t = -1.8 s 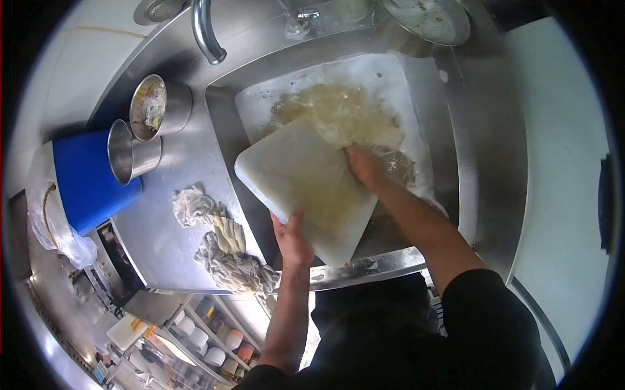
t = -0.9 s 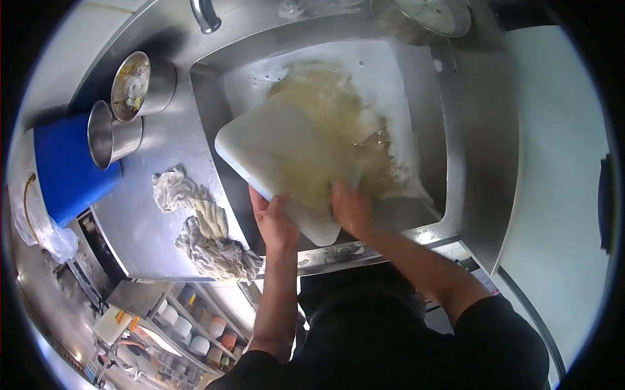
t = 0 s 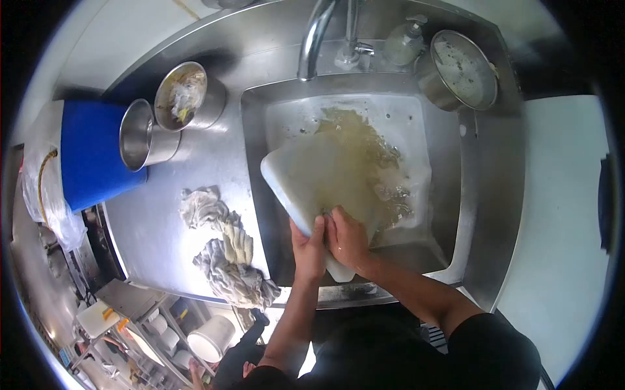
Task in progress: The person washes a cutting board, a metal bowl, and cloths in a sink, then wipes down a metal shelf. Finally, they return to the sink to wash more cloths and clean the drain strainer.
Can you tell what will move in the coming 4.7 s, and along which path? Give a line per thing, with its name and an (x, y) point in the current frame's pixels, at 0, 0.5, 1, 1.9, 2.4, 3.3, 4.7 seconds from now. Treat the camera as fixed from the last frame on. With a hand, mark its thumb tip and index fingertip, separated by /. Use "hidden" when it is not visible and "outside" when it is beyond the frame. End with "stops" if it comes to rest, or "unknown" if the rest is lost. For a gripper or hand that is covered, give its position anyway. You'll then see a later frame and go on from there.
white cutting board: (322, 193) (324, 202) (317, 199) (330, 195) (321, 176) (325, 162) (336, 167)
blue-grey sponge: (328, 214) (323, 210) (318, 205) (376, 188) (465, 77) stops
left hand: (322, 217)/(305, 201) (328, 232)/(305, 212) (334, 234)/(310, 211) (329, 220)/(312, 190) (308, 184)/(302, 160) (288, 124)/(296, 127) (215, 165)/(237, 158)
right hand: (330, 218)/(333, 219) (366, 171)/(366, 168) (320, 213)/(328, 210) (380, 200)/(386, 198) (370, 106)/(378, 65) (281, 132)/(280, 132) (431, 164)/(418, 150)

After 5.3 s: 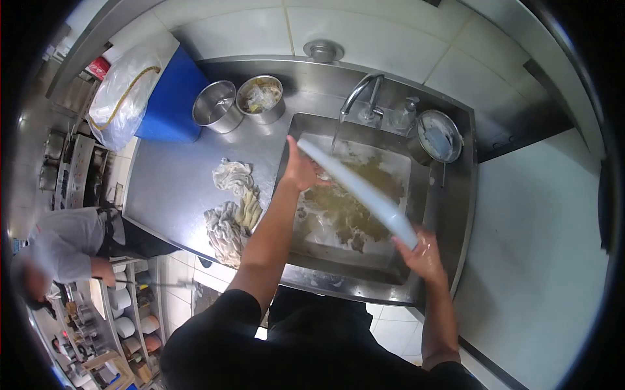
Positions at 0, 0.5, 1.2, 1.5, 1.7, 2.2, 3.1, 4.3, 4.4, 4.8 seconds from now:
white cutting board: (356, 192) (341, 188) (367, 196) (379, 210) (365, 213) (379, 202) (225, 181) (153, 181) stops
left hand: (287, 138)/(322, 152) (264, 162)/(279, 150) (291, 175)/(305, 170) (308, 174)/(324, 175) (310, 165)/(331, 174) (290, 149)/(309, 152) (249, 235)/(280, 244) (166, 217)/(176, 223) (168, 217)/(178, 224) (166, 211)/(160, 209)
right hand: (399, 243)/(399, 224) (381, 237)/(368, 221) (416, 231)/(400, 217) (415, 237)/(402, 220) (404, 244)/(399, 223) (406, 229)/(412, 223) (312, 187)/(327, 167) (174, 180)/(179, 181) (173, 180)/(178, 181) (200, 199)/(201, 201)

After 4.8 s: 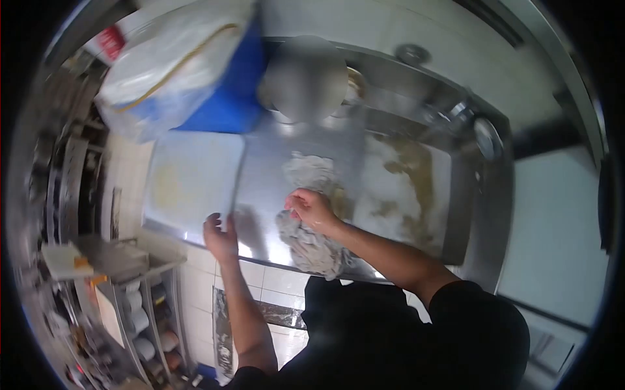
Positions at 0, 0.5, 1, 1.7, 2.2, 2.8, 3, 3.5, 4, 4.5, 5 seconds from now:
small empty steel pot: (285, 102) (285, 102) (285, 102) (281, 136) stops
left hand: (230, 217)/(219, 216) (342, 232)/(321, 208) (338, 210)/(318, 190) (296, 170)/(289, 164) (321, 188)/(310, 161) (381, 258)/(379, 240) (418, 249)/(408, 231) (414, 287)/(401, 274) (429, 305)/(416, 297) (462, 296)/(453, 283) (464, 381)/(467, 362)
right hand: (293, 200)/(291, 202) (417, 210)/(419, 207) (410, 216)/(408, 215) (396, 239)/(395, 237) (400, 243)/(401, 233) (501, 339)/(502, 340) unknown

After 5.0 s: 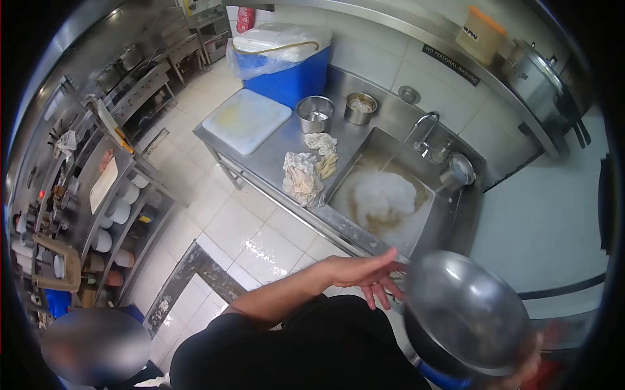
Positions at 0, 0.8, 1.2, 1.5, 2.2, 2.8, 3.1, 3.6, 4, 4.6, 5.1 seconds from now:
large steel bowl: (467, 314) (395, 150) (403, 157) (396, 159) (398, 149) (395, 155) stops
left hand: (396, 251)/(406, 273) (381, 157)/(373, 148) (391, 166)/(381, 158) (378, 166)/(369, 164) (250, 270)/(249, 278) (246, 259)/(247, 263) (239, 256)/(240, 260) (252, 261)/(254, 264) stops
right hand: (503, 332)/(499, 329) (409, 231)/(412, 228) (412, 175)/(408, 181) (404, 180)/(400, 181) (393, 167)/(389, 166) (393, 176)/(388, 175) stops

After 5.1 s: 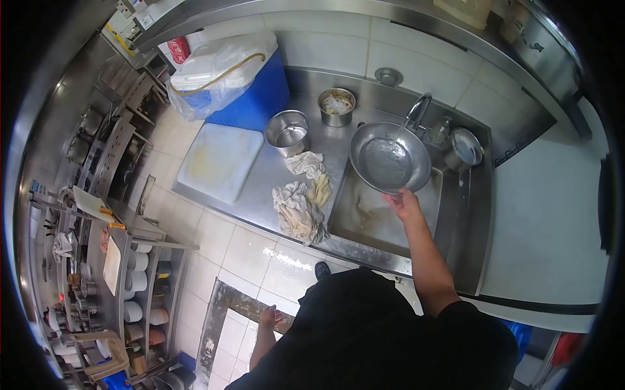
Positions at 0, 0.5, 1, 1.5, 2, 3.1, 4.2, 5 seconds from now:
large steel bowl: (390, 157) (392, 159) (395, 160) (392, 164) (392, 163) (395, 163) (394, 169) (391, 167)

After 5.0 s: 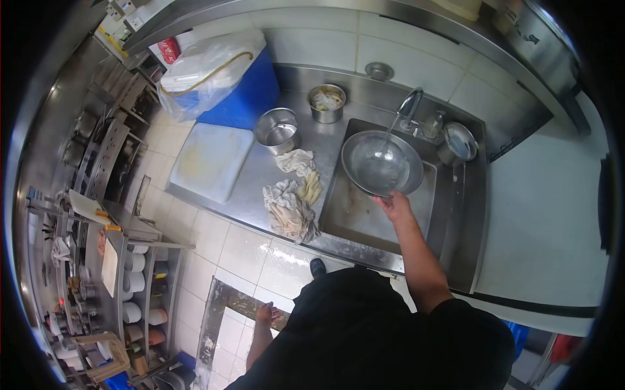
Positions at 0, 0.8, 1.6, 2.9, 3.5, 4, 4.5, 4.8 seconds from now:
large steel bowl: (382, 164) (380, 166) (379, 153) (354, 159) (245, 192) (206, 161) (204, 152) (204, 152)
left hand: (271, 302)/(273, 303) (268, 303)/(270, 305) (271, 303)/(273, 304) (273, 307)/(275, 308) (271, 316)/(274, 316) (277, 337)/(279, 338) (240, 292)/(243, 295) (260, 207)/(261, 203)
right hand: (390, 190)/(386, 190) (388, 193)/(383, 193) (389, 184)/(387, 181) (379, 192)/(377, 186) (281, 209)/(279, 208) (224, 173)/(223, 172) (274, 170)/(276, 162) (302, 158)/(306, 150)

